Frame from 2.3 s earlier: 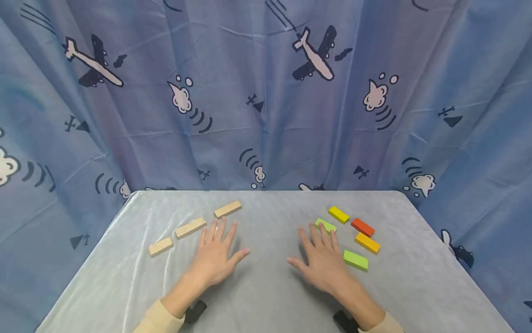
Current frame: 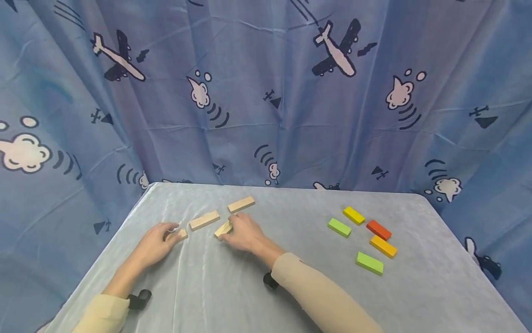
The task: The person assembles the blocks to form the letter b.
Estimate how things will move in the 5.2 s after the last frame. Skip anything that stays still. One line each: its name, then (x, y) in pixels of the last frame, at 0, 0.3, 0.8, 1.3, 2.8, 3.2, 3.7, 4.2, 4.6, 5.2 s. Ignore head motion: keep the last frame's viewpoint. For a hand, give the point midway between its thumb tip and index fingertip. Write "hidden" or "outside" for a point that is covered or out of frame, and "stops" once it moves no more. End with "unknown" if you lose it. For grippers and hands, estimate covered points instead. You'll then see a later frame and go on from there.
plain wooden block: (175, 237) (176, 237) (180, 239) (181, 239) (182, 239) (183, 239) (202, 237) (229, 241) (251, 248) (275, 274)
wooden block with striped grain: (224, 229) (224, 229) (225, 231) (230, 237) (286, 245) stops
left hand: (190, 228) (189, 231) (192, 239) (194, 239) (194, 239) (194, 239) (214, 237) (242, 242) (263, 251) (287, 275)
right hand: (234, 227) (233, 230) (235, 231) (239, 236) (293, 245) stops

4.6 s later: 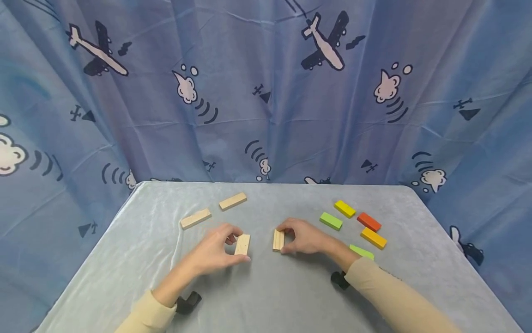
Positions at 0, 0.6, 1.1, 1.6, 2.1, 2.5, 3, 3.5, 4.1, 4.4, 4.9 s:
plain wooden block: (243, 245) (268, 270) (271, 276) stops
wooden block with striped grain: (278, 240) (279, 240) (279, 240) (276, 245) (274, 251) stops
left hand: (255, 247) (280, 271) (282, 280) (278, 281) (280, 280) (280, 280) (280, 280) (274, 276) (247, 237) (232, 222) (217, 214)
right hand: (287, 240) (287, 241) (287, 240) (284, 245) (282, 251) (282, 254) (282, 256) stops

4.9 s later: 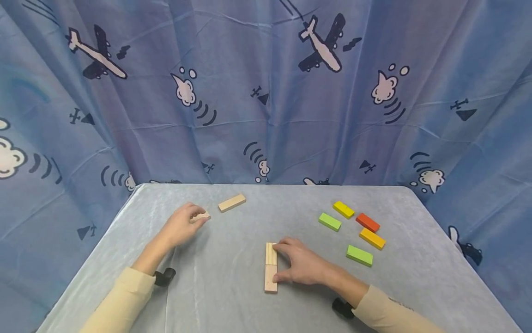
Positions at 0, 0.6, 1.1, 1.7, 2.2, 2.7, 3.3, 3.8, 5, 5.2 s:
long plain wooden block: (196, 219) (198, 219) (200, 221) (202, 220) (209, 219) (226, 221) (248, 222) (261, 223) (271, 228) (271, 228)
left hand: (216, 215) (210, 216) (211, 220) (213, 218) (221, 218) (238, 220) (259, 220) (271, 221) (282, 226) (282, 226)

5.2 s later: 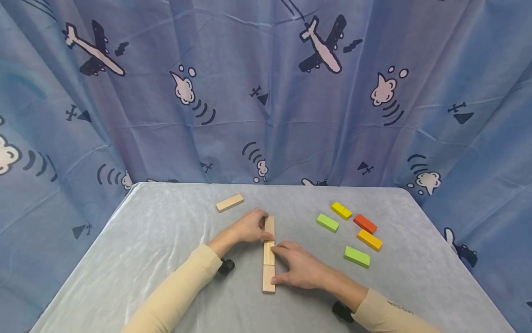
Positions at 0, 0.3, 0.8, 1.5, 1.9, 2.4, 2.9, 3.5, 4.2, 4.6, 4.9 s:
plain wooden block: (229, 203) (229, 203) (230, 202) (231, 202) (234, 203) (236, 203) (239, 202) (249, 202) (265, 202) stops
left hand: (281, 226) (277, 222) (258, 208) (238, 201) (242, 205) (247, 204) (250, 203) (261, 203) (278, 202) stops

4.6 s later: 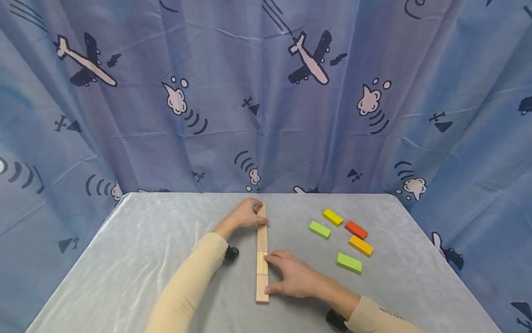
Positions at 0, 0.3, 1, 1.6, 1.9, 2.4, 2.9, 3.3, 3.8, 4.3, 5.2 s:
left hand: (274, 212) (274, 212) (271, 212) (271, 212) (271, 211) (266, 215) (268, 225) (265, 238) (265, 260) (268, 272) (271, 274)

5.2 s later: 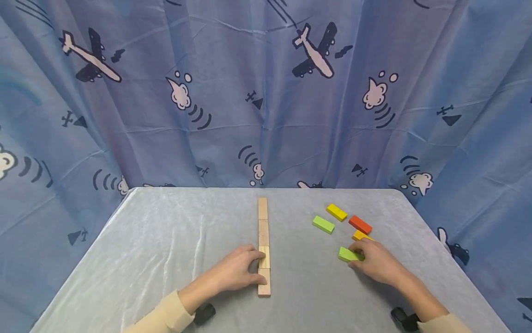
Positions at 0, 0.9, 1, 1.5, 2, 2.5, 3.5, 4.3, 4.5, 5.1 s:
lime green block: (351, 256) (322, 244) (318, 243) (301, 236) (298, 236) (293, 237) (280, 235) stops
right hand: (356, 258) (328, 246) (325, 244) (308, 236) (305, 237) (300, 237) (286, 235) (288, 235) (296, 231) (323, 224)

